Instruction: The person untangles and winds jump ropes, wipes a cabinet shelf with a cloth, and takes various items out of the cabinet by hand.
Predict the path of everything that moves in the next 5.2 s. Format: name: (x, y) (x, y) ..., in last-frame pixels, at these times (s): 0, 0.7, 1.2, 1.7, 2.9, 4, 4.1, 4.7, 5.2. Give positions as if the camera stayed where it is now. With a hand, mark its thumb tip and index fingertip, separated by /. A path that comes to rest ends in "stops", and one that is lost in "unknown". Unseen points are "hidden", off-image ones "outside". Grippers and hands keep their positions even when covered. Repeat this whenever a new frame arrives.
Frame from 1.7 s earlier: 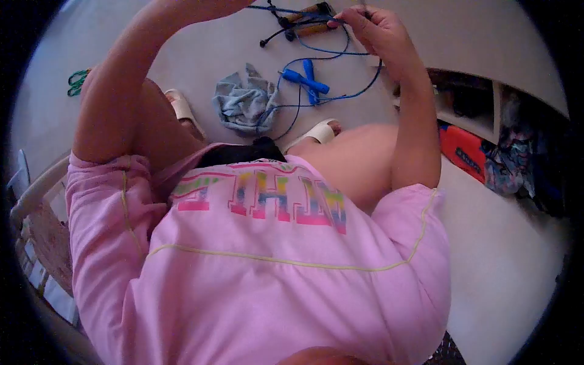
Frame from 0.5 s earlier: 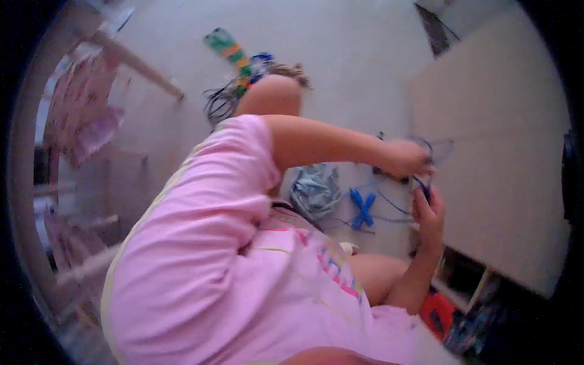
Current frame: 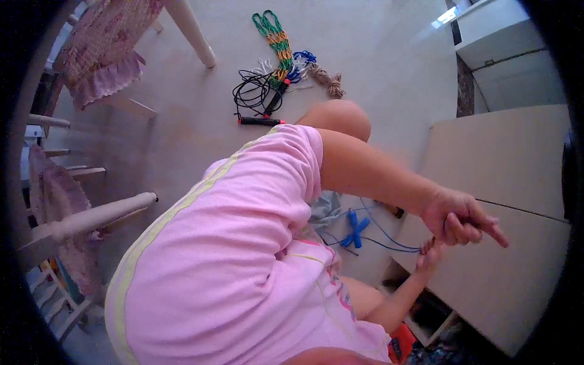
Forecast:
blue jump rope: (374, 233) (388, 246) (407, 234) (422, 216) (423, 220) (425, 233) (434, 236) (448, 156) (193, 88)
left hand: (495, 214)/(491, 232) (452, 276)/(430, 280) (441, 234)/(414, 231) (479, 142)/(478, 159) (439, 212)/(423, 200) (445, 230)/(432, 212) (447, 235)/(431, 219) (455, 162)/(443, 137) (179, 75)/(179, 89)
right hand: (441, 234)/(435, 238) (448, 251)/(446, 248) (440, 237)/(433, 239) (403, 232)/(399, 229) (434, 233)/(426, 232) (442, 246)/(425, 221) (448, 254)/(430, 226) (429, 235)/(419, 219) (418, 228)/(410, 218)

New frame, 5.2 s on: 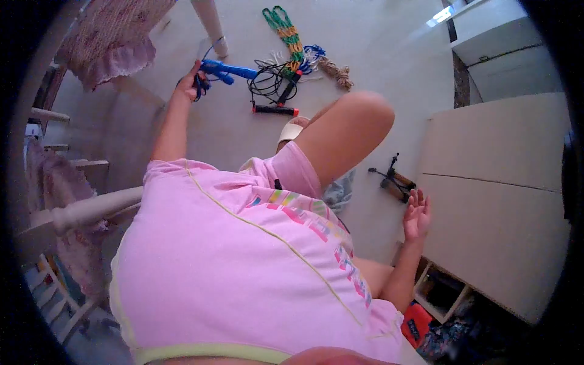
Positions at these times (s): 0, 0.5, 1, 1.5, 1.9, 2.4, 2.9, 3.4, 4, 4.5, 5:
blue jump rope: (214, 73) (227, 112) (232, 115) (238, 95) (239, 92) (234, 95) (204, 103) (226, 111) (282, 88) (257, 106) (273, 85)
left hand: (201, 60)/(200, 73) (222, 111)/(221, 117) (223, 99)/(223, 105) (221, 80)/(238, 84) (223, 84)/(244, 78) (226, 87)/(249, 94) (157, 34)/(165, 52) outside unknown
right hand: (429, 199)/(421, 190) (405, 202)/(399, 198) (395, 199)/(389, 196) (398, 195)/(395, 192) (265, 108)/(267, 96) (236, 107)/(244, 103) (254, 75)/(262, 72) (227, 108)/(230, 89) (272, 66)/(275, 78) (266, 61)/(261, 79) (375, 25)/(348, 41)

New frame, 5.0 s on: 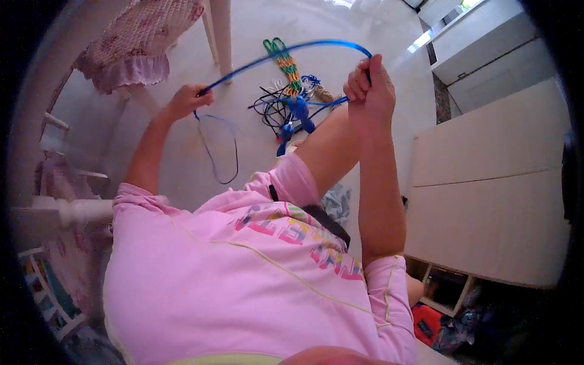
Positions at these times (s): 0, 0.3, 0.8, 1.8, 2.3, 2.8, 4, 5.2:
blue jump rope: (294, 102) (280, 110) (259, 127) (223, 89) (241, 116) (237, 124) hidden hidden
wooden-handled brush: hidden hidden hidden hidden hidden hidden (392, 260) (357, 186)
left hand: (212, 93)/(206, 103) (196, 43)/(209, 54) outside (225, 38)/(233, 43) (236, 121)/(236, 123) (270, 64)/(271, 63) (399, 253)/(394, 255) (363, 192)/(363, 190)
right hand: (382, 56)/(364, 67) (307, 41)/(292, 53) (260, 72)/(260, 90) (400, 162)/(391, 159) (392, 209)/(387, 207) (427, 254)/(426, 252) (392, 268)/(392, 263) (386, 271)/(379, 272)

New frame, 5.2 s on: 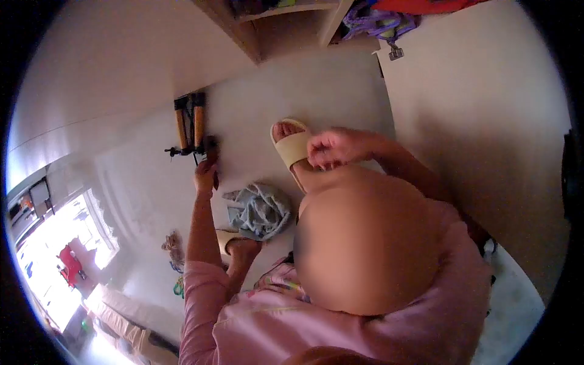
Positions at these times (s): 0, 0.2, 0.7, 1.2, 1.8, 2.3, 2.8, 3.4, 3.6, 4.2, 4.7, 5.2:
grey-blue cloth: (258, 211) (258, 211) (258, 211) (258, 211) (258, 211) (258, 211) (258, 211) (258, 211) (258, 211) (250, 213) (290, 100) (276, 85)
flat yellow plastic piece: hidden hidden hidden (282, 102) (283, 131) (282, 134) (279, 136) (210, 196) (199, 197) stops
left hand: (213, 165)/(211, 161) (203, 170)/(197, 167) (211, 166)/(207, 160) (247, 138)/(253, 130) (264, 135)/(276, 128) (269, 140)/(273, 135) (266, 143)/(271, 140) (212, 204)/(209, 198) (209, 212)/(202, 207) (252, 227)/(248, 210) (274, 129)/(278, 115) (264, 115)/(270, 111)
right hand: (311, 160)/(318, 165) (277, 58)/(277, 62) (262, 27)/(268, 19) (299, 108)/(292, 99) (304, 125)/(297, 120) (299, 116)/(296, 105) (297, 115)/(295, 115) (295, 138)/(291, 143) (300, 140)/(298, 143) (289, 138)/(284, 142) (289, 50)/(293, 49) (257, 24)/(258, 17)

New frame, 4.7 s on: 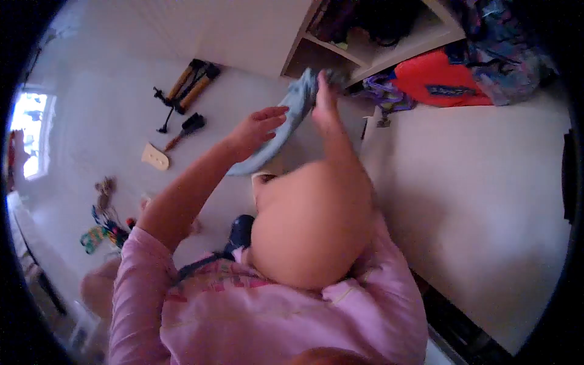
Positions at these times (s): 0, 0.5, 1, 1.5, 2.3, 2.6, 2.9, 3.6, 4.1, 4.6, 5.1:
grey-blue cloth: (294, 111) (284, 95) (292, 89) (287, 95) (286, 88) (286, 95) (302, 87) (298, 84) (306, 88) (299, 96) (291, 96)
left hand: (283, 118)/(287, 112) (272, 109)/(275, 110) (264, 120)/(268, 121) (261, 132)/(264, 133) (248, 122)/(253, 124) (254, 130)/(259, 132) (260, 121)/(264, 122) (289, 121)/(293, 124) (269, 133)/(271, 135) (268, 126)/(271, 126) (251, 136)/(255, 138)
right hand: (321, 72)/(320, 75) (300, 42)/(304, 38) (320, 75)/(323, 66) (317, 54)/(319, 47) (304, 44)/(309, 38) (302, 63)/(304, 54) (321, 64)/(328, 54) (313, 50)/(318, 43) (325, 56)/(332, 48) (317, 90)/(318, 79) (299, 64)/(311, 55)

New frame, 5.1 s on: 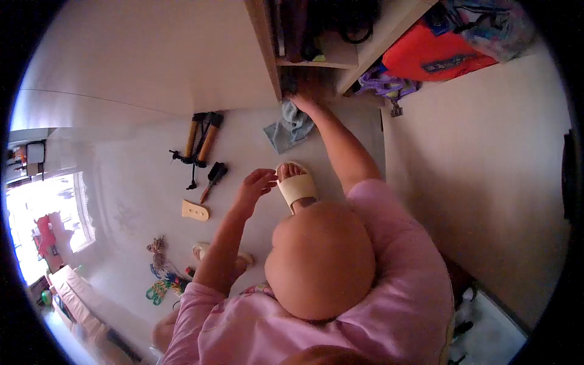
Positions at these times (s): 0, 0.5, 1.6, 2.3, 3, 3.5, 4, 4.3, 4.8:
grey-blue cloth: (292, 123) (297, 145) (253, 250) stops
black bag: (345, 18) (345, 18) (345, 18) (345, 18) (345, 18) (345, 18) (345, 11) (362, 34) (388, 251)
left hand: (269, 175)/(274, 174) (266, 190)/(263, 178) (283, 198)/(272, 175) (239, 205)/(233, 184) (230, 199)/(229, 183) (260, 192)/(251, 159) (328, 82)/(277, 60) (316, 79)/(281, 57) (302, 83)/(295, 62)
right hand: (289, 85)/(296, 71) (305, 136)/(307, 129) unknown

